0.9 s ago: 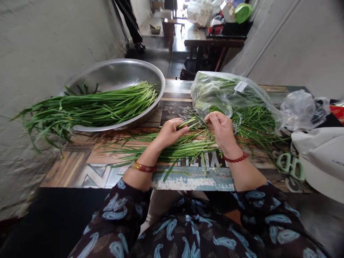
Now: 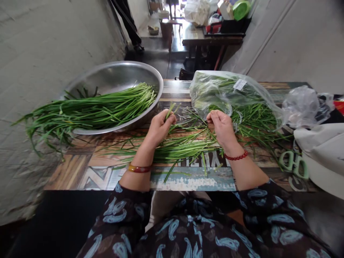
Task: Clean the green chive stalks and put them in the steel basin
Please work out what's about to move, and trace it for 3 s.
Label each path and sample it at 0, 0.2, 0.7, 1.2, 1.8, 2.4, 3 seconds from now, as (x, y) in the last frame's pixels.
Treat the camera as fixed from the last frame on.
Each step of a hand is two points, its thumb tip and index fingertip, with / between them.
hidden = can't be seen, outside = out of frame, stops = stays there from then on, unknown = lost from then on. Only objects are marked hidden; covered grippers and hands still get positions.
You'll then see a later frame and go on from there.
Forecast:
small bunch of green chive stalks: (163, 124) (152, 116) (158, 127) (156, 125) (167, 129) (164, 129) (169, 130)
left hand: (175, 117)/(175, 123) (163, 109)/(163, 113) (169, 123)/(169, 125) (164, 125)/(164, 128) (184, 125)/(183, 129) (182, 122)/(182, 125) (188, 126)/(185, 127)
right hand: (211, 112)/(207, 120) (201, 119)/(199, 121) (188, 139)/(189, 141) (187, 137)/(185, 137) (191, 128)/(190, 119) (196, 121)/(191, 121) (191, 130)/(180, 121)

